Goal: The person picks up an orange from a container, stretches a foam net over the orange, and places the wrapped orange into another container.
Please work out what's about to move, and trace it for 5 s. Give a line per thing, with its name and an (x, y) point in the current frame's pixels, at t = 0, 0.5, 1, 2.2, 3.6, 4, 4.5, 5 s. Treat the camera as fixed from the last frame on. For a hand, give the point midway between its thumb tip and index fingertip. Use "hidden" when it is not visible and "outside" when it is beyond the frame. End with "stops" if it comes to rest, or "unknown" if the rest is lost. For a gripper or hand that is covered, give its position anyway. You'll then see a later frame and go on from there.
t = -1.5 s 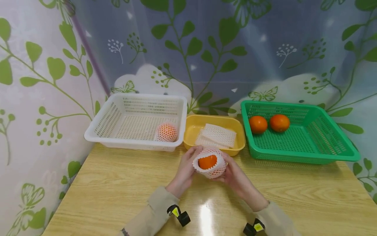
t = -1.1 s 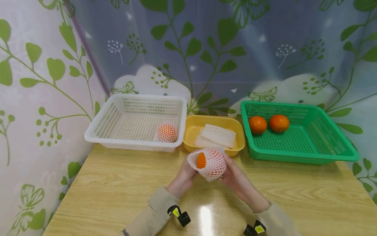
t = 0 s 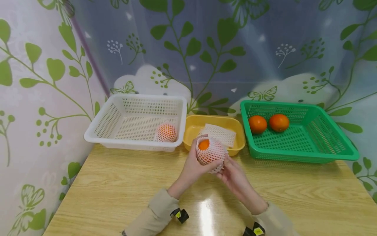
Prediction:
orange: (210, 152) (206, 149) (212, 151) (157, 114) (145, 132) stops
white foam net: (211, 154) (207, 152) (212, 153) (159, 116) (146, 132) stops
orange: (257, 125) (257, 125) (257, 125) (257, 125) (257, 126) (260, 124) (258, 115) (229, 129)
left hand: (213, 146) (208, 143) (210, 142) (162, 113) (147, 116) (156, 110) (185, 114) (217, 131)
right hand: (218, 151) (217, 148) (216, 150) (248, 120) (255, 125) (257, 121) (259, 111) (234, 124)

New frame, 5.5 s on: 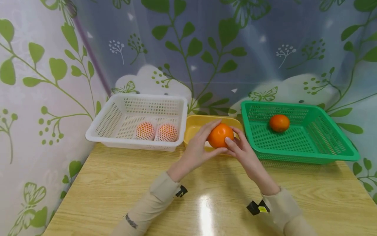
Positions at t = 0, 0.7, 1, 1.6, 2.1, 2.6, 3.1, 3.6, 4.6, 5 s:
orange: (220, 136) (210, 159) (208, 165) (208, 170) stops
white foam net: (217, 135) (217, 135) (217, 135) (217, 135) (217, 135) (213, 133) (214, 120) (222, 116) (208, 133) (214, 146)
left hand: (222, 135) (211, 156) (210, 162) (209, 165) (209, 165) (209, 166) (210, 165) (205, 145) (198, 136) (206, 137)
right hand: (226, 132) (213, 155) (211, 162) (211, 161) (215, 134) (217, 133) (219, 122) (225, 119) (217, 138) (215, 142)

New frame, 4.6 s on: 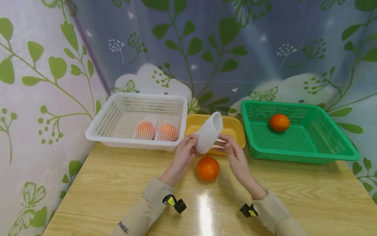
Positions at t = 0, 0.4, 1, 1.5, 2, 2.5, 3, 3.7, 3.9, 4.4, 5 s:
orange: (207, 169) (207, 169) (207, 169) (207, 169) (208, 169) (208, 169) (206, 168) (208, 160) (209, 157) (210, 154) (209, 153)
white foam net: (209, 132) (215, 145) (210, 151) (209, 157) (207, 165) (208, 168) (205, 167) (208, 162) (209, 159) stops
left hand: (198, 136) (206, 137) (209, 143) (206, 144) (201, 151) (200, 154) (196, 152) (202, 144) (203, 145) (205, 150) (204, 146)
right hand: (217, 138) (215, 142) (213, 144) (216, 146) (218, 155) (218, 158) (215, 155) (214, 147) (216, 146) (221, 146) (218, 147)

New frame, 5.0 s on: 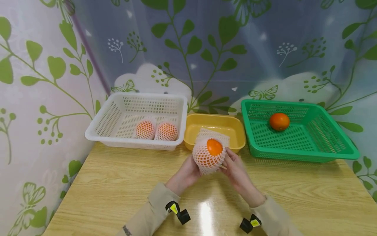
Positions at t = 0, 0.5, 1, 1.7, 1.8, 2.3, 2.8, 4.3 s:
orange: (209, 153) (214, 148) (214, 149) (208, 149) (206, 149) (142, 110) (124, 120) (123, 130)
white foam net: (208, 156) (212, 150) (213, 152) (207, 152) (205, 151) (142, 113) (124, 121) (122, 130)
left hand: (204, 146) (203, 143) (211, 138) (206, 140) (204, 139) (144, 105) (127, 113) (124, 111)
right hand: (218, 146) (213, 146) (215, 146) (211, 146) (209, 146) (235, 128) (273, 101) unknown

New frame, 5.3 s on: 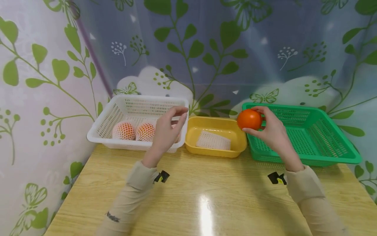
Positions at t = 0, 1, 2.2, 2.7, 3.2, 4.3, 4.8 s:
orange: (249, 121) (213, 145) (206, 169) (207, 171) stops
white foam net: (213, 140) (213, 140) (213, 140) (213, 140) (209, 138) (217, 115) (216, 124)
left hand: (187, 113) (214, 143) (208, 166) (208, 166) (208, 166) (203, 140) (197, 131)
right hand: (245, 119) (215, 145) (210, 161) (217, 133) (217, 134) (222, 122) (215, 134)

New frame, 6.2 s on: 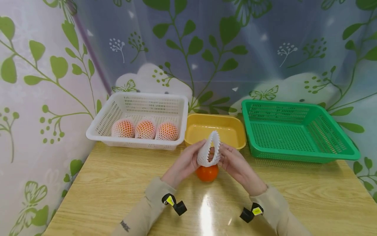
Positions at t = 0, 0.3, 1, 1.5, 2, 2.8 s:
orange: (207, 170) (207, 170) (208, 169) (206, 169) (207, 160) (213, 150)
white foam net: (210, 150) (208, 159) (206, 170) (205, 170) (206, 161) (213, 153)
left hand: (208, 141) (204, 146) (200, 156) (198, 155) (200, 145) (202, 133)
right hand: (214, 143) (216, 147) (216, 157) (214, 158) (214, 150) (221, 143)

